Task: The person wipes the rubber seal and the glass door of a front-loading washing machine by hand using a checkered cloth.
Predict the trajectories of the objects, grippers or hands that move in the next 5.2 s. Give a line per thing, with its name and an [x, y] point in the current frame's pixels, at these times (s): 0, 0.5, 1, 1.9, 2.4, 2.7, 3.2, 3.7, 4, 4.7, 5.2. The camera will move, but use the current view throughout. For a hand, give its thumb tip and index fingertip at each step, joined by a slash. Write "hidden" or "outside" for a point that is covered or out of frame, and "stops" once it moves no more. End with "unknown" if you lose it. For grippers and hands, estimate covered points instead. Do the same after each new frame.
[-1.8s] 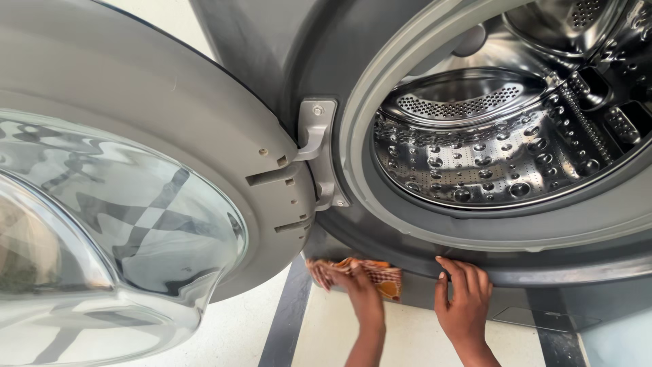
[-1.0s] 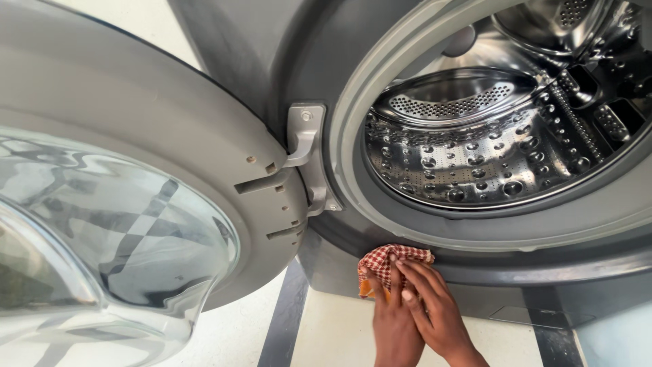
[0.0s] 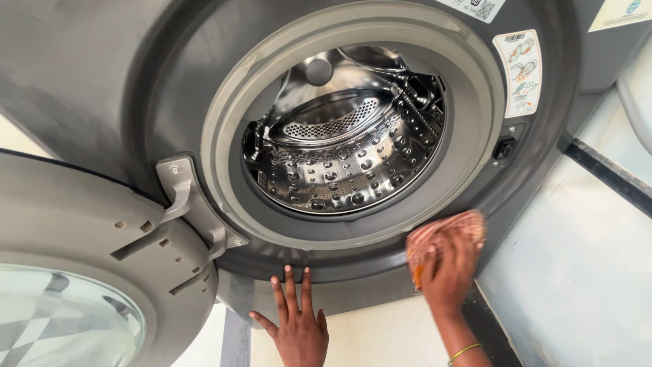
red and white checkered cloth: [444, 241] [473, 255] [456, 275] [414, 287] [468, 272] [454, 263] [407, 274] [462, 247] [462, 266] [371, 299] [411, 276]
right hand: [431, 249]/[444, 231] [462, 252]/[492, 250] [464, 267]/[470, 271] [432, 277]/[407, 279] [481, 263]/[474, 259] [444, 256]/[472, 254] [380, 275]/[403, 270] [440, 247]/[481, 245] [466, 256]/[486, 263] [385, 289]/[362, 290] [413, 265]/[417, 264]

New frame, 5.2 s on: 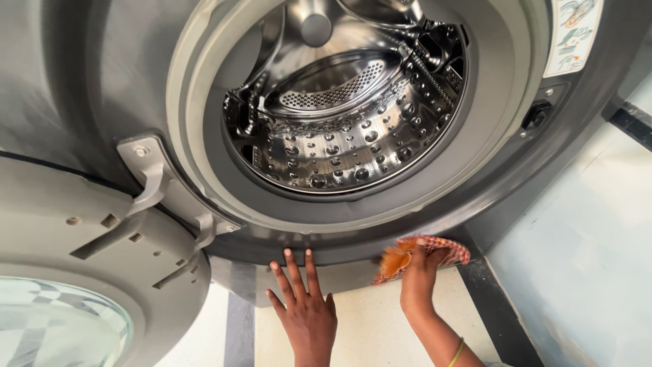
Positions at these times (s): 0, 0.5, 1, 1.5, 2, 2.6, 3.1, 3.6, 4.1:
red and white checkered cloth: [420, 254] [378, 259] [403, 236] [420, 232] [348, 258] [291, 269] [330, 267] [294, 269] [376, 258]
left hand: [328, 297]/[307, 248] [329, 295]/[305, 249] [328, 297]/[305, 249] [333, 296]/[308, 250] [375, 288]/[353, 252] [294, 282]/[288, 257] [361, 296]/[345, 258] [307, 285]/[302, 260] [394, 294]/[378, 254]
right hand: [423, 243]/[427, 241] [347, 282]/[367, 258] [378, 255]/[400, 226] [389, 250]/[415, 226] [340, 285]/[334, 258] [325, 295]/[314, 273] [362, 266]/[358, 261] [335, 287]/[323, 264] [390, 268]/[389, 245]

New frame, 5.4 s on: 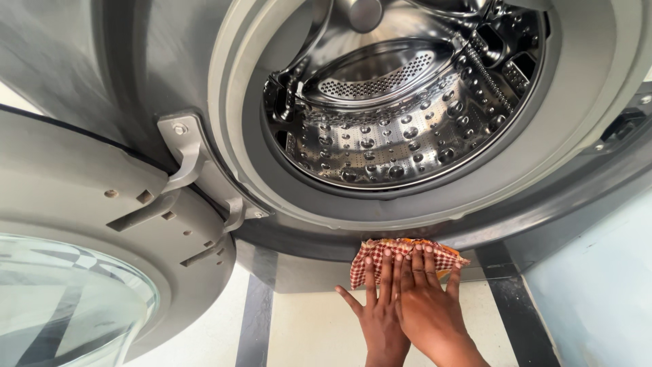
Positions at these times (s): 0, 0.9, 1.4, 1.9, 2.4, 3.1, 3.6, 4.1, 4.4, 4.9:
red and white checkered cloth: [404, 259] [337, 264] [342, 286] [349, 274] [363, 286] [391, 275] [397, 286] [410, 285] [406, 282] [395, 275]
left hand: [397, 298]/[395, 261] [333, 276]/[319, 270] [336, 297]/[325, 287] [341, 287]/[334, 273] [357, 302]/[356, 287] [395, 295]/[400, 270] [406, 312]/[408, 279] [408, 310]/[410, 278] [407, 312]/[400, 287] [403, 301]/[394, 276]
right hand: [402, 293]/[409, 260] [356, 294]/[341, 273] [359, 300]/[349, 285] [365, 291]/[354, 270] [379, 292]/[373, 285] [425, 278]/[418, 274] [422, 292]/[419, 290] [429, 306]/[414, 296] [423, 296]/[414, 287] [406, 279]/[409, 276]

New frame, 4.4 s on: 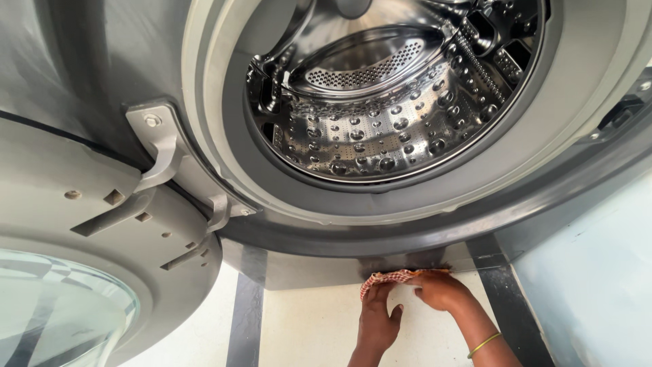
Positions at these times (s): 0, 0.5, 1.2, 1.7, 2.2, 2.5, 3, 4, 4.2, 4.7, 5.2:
red and white checkered cloth: [398, 278] [388, 272] [379, 277] [390, 272] [443, 258] [412, 272] [361, 279] [355, 277] [336, 281] [274, 263] [267, 269]
left hand: [399, 308]/[393, 284] [395, 297]/[387, 273] [381, 297]/[369, 276] [395, 296]/[385, 270] [446, 290]/[440, 259] [409, 297]/[401, 271] [363, 298]/[358, 279] [359, 297]/[352, 281] [340, 298]/[329, 281] [281, 277]/[271, 265] [267, 283]/[247, 268]
right hand: [416, 292]/[407, 282] [399, 275]/[402, 272] [388, 279]/[392, 274] [401, 275]/[403, 270] [457, 259]/[460, 254] [417, 273]/[423, 274] [371, 281]/[370, 274] [372, 282]/[371, 272] [348, 291]/[341, 277] [295, 280]/[281, 262] [286, 288]/[268, 269]

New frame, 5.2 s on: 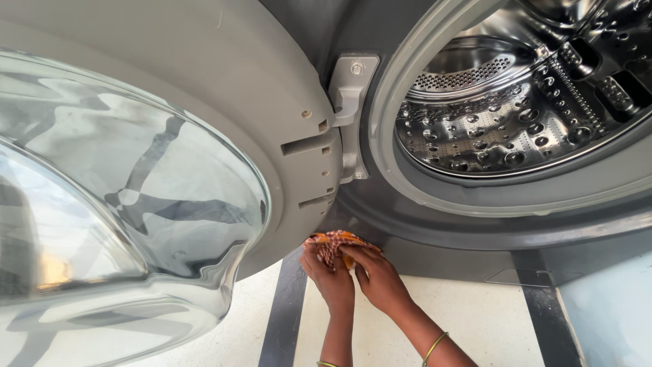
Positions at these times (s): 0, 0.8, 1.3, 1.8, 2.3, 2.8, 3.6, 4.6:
red and white checkered cloth: [339, 246] [395, 250] [407, 230] [506, 248] [611, 240] [495, 249] [368, 217] [505, 251]
left hand: [334, 259]/[320, 241] [393, 269]/[388, 251] [414, 259]/[408, 232] [473, 286]/[488, 256] [549, 286]/[582, 254] [466, 283]/[473, 251] [373, 243]/[365, 213] [476, 275]/[486, 249]
right hand: [357, 266]/[343, 245] [403, 262]/[405, 250] [414, 256]/[419, 235] [517, 254]/[516, 248] [614, 258]/[615, 234] [523, 251]/[514, 244] [409, 265]/[393, 232] [512, 259]/[522, 249]

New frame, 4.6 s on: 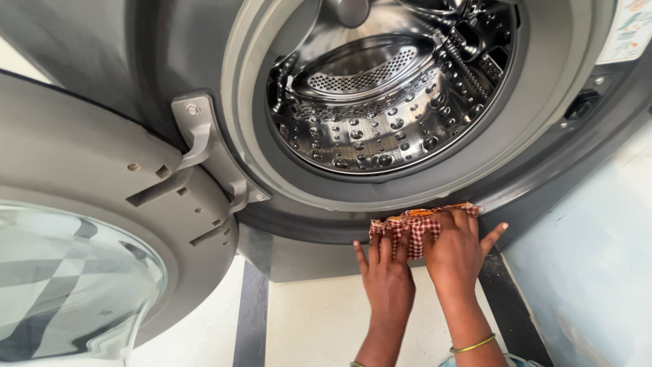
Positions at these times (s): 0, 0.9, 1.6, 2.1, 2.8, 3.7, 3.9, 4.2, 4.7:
red and white checkered cloth: [421, 227] [371, 233] [482, 214] [438, 228] [517, 211] [433, 245] [460, 224] [502, 201] [455, 214]
left hand: [399, 257]/[402, 230] [348, 259]/[345, 237] [387, 246]/[390, 226] [393, 243]/[397, 230] [401, 253]/[407, 225] [389, 250]/[408, 226] [393, 250]/[406, 229] [392, 253]/[408, 238] [369, 255]/[379, 235]
right hand: [428, 232]/[436, 221] [360, 253]/[355, 229] [466, 224]/[467, 207] [428, 237]/[424, 222] [492, 218]/[530, 198] [422, 237]/[442, 230] [432, 226]/[477, 221] [471, 213]/[525, 193] [429, 225]/[461, 204]

